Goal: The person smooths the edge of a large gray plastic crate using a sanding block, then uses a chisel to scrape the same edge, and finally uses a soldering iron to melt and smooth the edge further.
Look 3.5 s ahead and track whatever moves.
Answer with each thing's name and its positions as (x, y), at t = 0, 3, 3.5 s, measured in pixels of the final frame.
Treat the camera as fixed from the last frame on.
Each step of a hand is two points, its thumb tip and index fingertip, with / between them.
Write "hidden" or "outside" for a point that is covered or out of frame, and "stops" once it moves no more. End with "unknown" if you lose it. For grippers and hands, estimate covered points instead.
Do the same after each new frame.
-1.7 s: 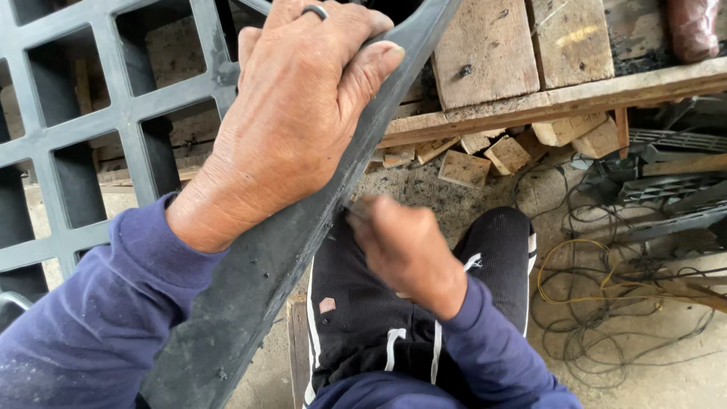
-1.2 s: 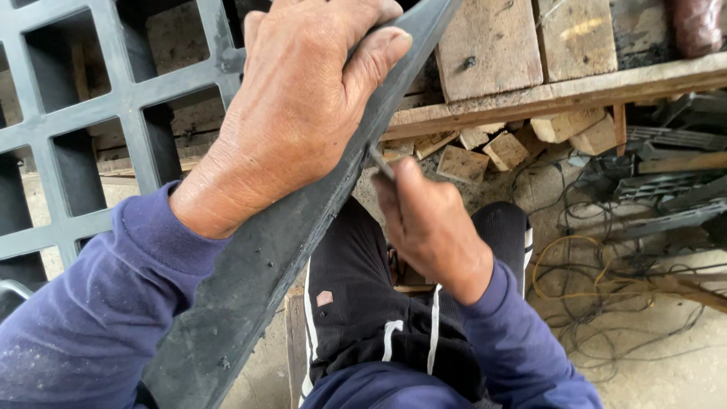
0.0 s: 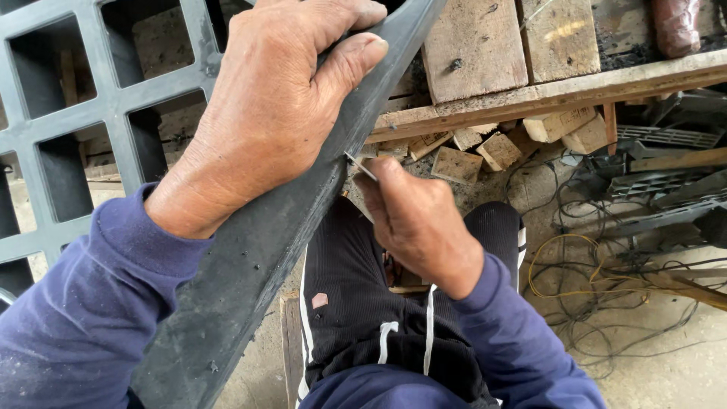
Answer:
large gray plastic crate: (119, 125) hidden (67, 191)
red-handled knife: (363, 169) (403, 272) (427, 272)
right hand: (370, 198)/(369, 181) (387, 239)/(380, 240) (439, 234)/(419, 236)

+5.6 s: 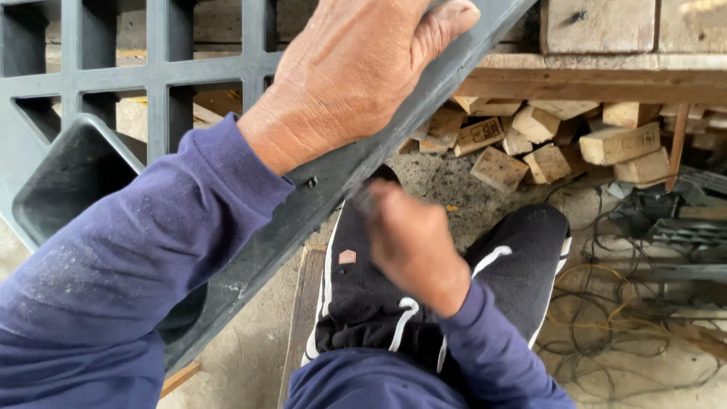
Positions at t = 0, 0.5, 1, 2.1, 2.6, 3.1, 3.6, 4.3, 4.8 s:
large gray plastic crate: hidden (160, 87) hidden (159, 88) (168, 77) (179, 55) (228, 48) (236, 50) (248, 53)
red-handled knife: (366, 204) (374, 237) (380, 197) (354, 217) (413, 260) (429, 264) (461, 242) (429, 148) (397, 198)
right hand: (370, 208)/(371, 192) (360, 215)/(363, 203) (364, 198)/(371, 189) (356, 215)/(360, 202) (416, 166)/(399, 189) (380, 168)/(372, 203) (422, 150)/(416, 169) (431, 139)/(423, 136) (379, 206)/(375, 192)

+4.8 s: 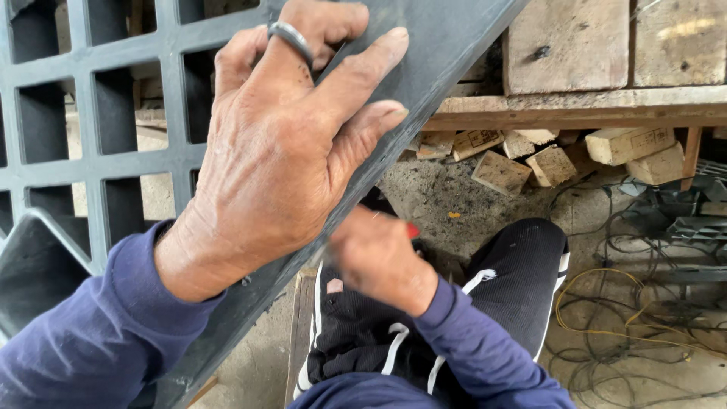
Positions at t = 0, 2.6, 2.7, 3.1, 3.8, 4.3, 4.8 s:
large gray plastic crate: (125, 165) (143, 110) (145, 106) (161, 101) (168, 106) (201, 93) (174, 127)
red-handled knife: (369, 241) (318, 297) (391, 299) (433, 301) (441, 302) (423, 293) (323, 188)
left hand: (398, 122)/(392, 43) (385, 113)/(368, 90) (378, 160)/(351, 103) (360, 169)/(293, 35) (332, 124)/(291, 24) (252, 237)/(195, 149) (197, 257)/(158, 231)
right hand: (352, 246)/(342, 239) (332, 298)/(308, 283) (411, 280)/(401, 269) (454, 283)/(440, 272) (469, 285)/(449, 272) (431, 277)/(416, 264) (312, 197)/(315, 194)

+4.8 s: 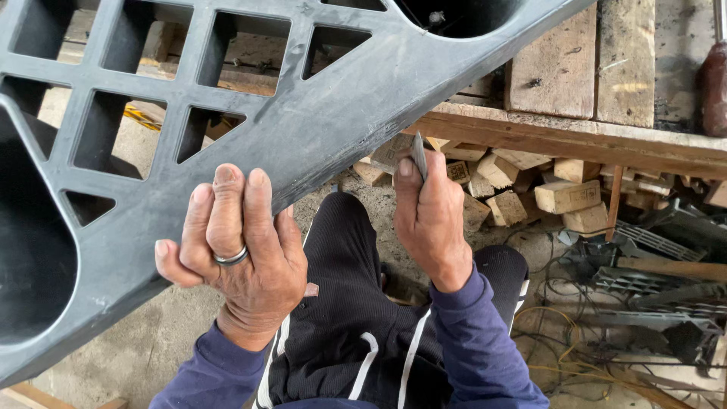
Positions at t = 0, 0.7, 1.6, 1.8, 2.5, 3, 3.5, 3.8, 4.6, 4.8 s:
large gray plastic crate: (193, 102) (210, 104) (220, 104) (223, 103) (209, 59) outside stops
red-handled knife: (420, 161) (324, 176) (320, 143) (330, 126) (459, 297) outside outside outside outside outside
left hand: (281, 212)/(257, 178) (294, 218)/(272, 189) (292, 215)/(267, 193) (288, 211)/(265, 192) (414, 161)/(439, 110) (706, 301)/(679, 276) outside outside outside outside
right hand: (409, 168)/(409, 167) (360, 181)/(365, 174) (371, 169)/(381, 172) (366, 163)/(378, 169) (497, 268)/(460, 242) (586, 323)/(598, 291) outside outside outside outside

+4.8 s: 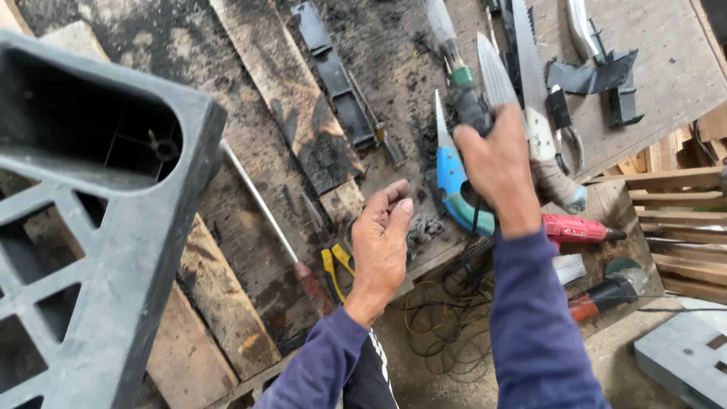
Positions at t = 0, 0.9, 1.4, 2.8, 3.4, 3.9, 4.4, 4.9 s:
large gray plastic crate: (91, 216) (91, 216) (91, 216) outside outside outside outside outside
soldering iron with green and black handle: (458, 70) outside outside outside outside outside outside outside
left hand: (410, 201)/(408, 181) outside outside outside outside outside outside outside
right hand: (464, 128)/(489, 113) outside outside outside outside outside outside outside

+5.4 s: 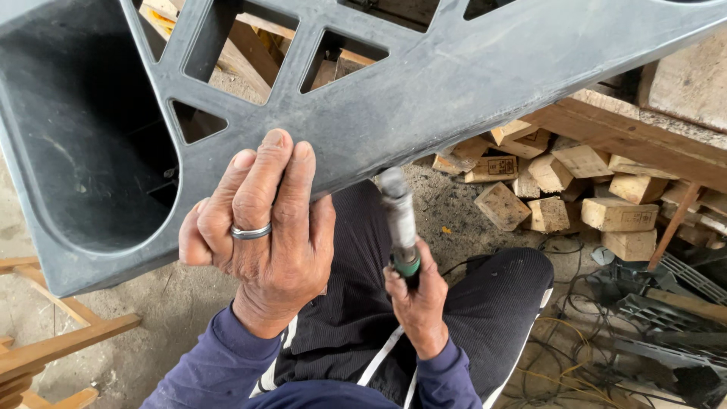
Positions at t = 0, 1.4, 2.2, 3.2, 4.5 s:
soldering iron with green and black handle: (403, 239) (397, 243) (417, 238) (423, 230) (404, 239)

